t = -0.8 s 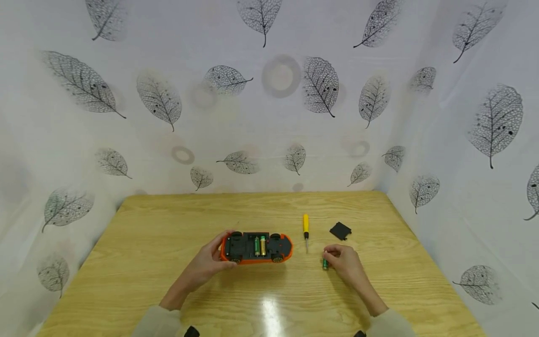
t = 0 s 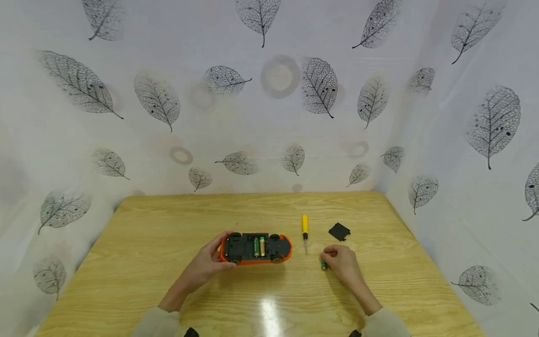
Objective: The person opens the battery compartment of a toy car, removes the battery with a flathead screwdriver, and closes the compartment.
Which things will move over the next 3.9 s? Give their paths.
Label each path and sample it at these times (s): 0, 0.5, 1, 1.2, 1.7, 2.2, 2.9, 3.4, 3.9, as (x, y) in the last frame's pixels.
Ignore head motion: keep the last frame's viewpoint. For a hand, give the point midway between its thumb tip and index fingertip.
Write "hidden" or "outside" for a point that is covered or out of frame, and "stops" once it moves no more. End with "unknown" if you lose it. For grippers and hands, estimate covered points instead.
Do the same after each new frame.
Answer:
green and gold AA battery: (323, 263) (326, 264) (324, 264) (314, 258) stops
right hand: (322, 254) (323, 254) (322, 254) (322, 254) (320, 254) (320, 254) (317, 250) (307, 241) (290, 236)

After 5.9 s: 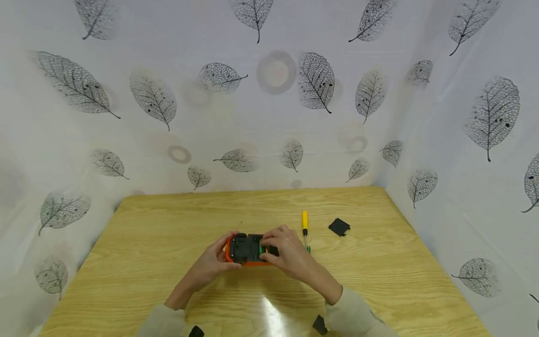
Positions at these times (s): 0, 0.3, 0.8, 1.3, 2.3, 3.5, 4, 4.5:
green and gold AA battery: (261, 248) (261, 248) (261, 247) (262, 250) (260, 239) (326, 215) (334, 226) (333, 239)
right hand: (259, 253) (258, 251) (257, 250) (257, 256) (260, 240) (323, 215) (333, 224) (331, 237)

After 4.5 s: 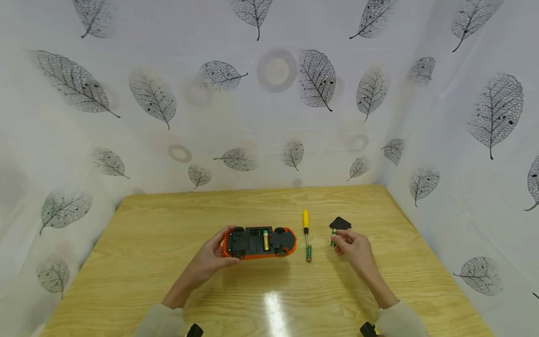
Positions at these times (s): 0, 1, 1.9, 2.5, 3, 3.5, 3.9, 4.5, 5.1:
green and gold AA battery: (334, 238) (327, 252) stops
right hand: (332, 236) (325, 250) (322, 252) (323, 252) (324, 249) (315, 233) (299, 229) (276, 231) (269, 237)

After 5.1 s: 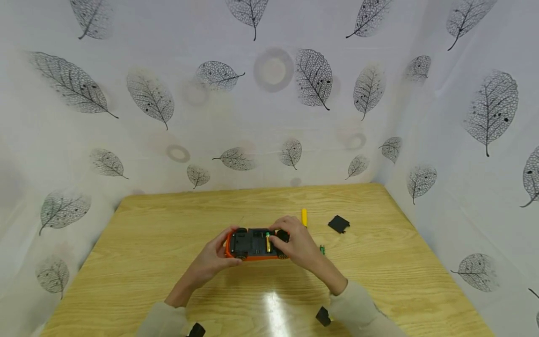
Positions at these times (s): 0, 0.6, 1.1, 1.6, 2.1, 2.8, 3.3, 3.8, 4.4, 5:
green and gold AA battery: (268, 242) (270, 244) (270, 246) (271, 243) (271, 240) (276, 232) (299, 222) (317, 223) (333, 232) (340, 241)
right hand: (267, 236) (268, 238) (269, 242) (271, 238) (269, 238) (274, 234) (298, 222) (316, 222) (332, 229) (339, 237)

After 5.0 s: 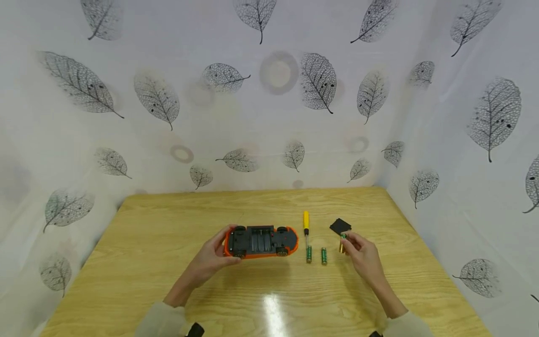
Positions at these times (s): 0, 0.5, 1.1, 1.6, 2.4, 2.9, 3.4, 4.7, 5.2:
green and gold AA battery: (342, 243) (338, 250) (337, 255) stops
right hand: (341, 239) (338, 245) (335, 250) (334, 251) (335, 251) (334, 250) (338, 245) (343, 227) (342, 228)

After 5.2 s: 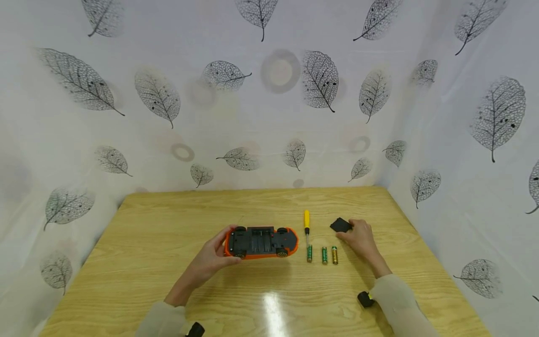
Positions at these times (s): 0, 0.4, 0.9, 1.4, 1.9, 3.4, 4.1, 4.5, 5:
black battery cover: (341, 226) (341, 225) (343, 222) (332, 216) (310, 223) (271, 240) stops
right hand: (343, 227) (342, 228) (344, 224) (334, 220) (312, 226) (273, 242) (272, 244) stops

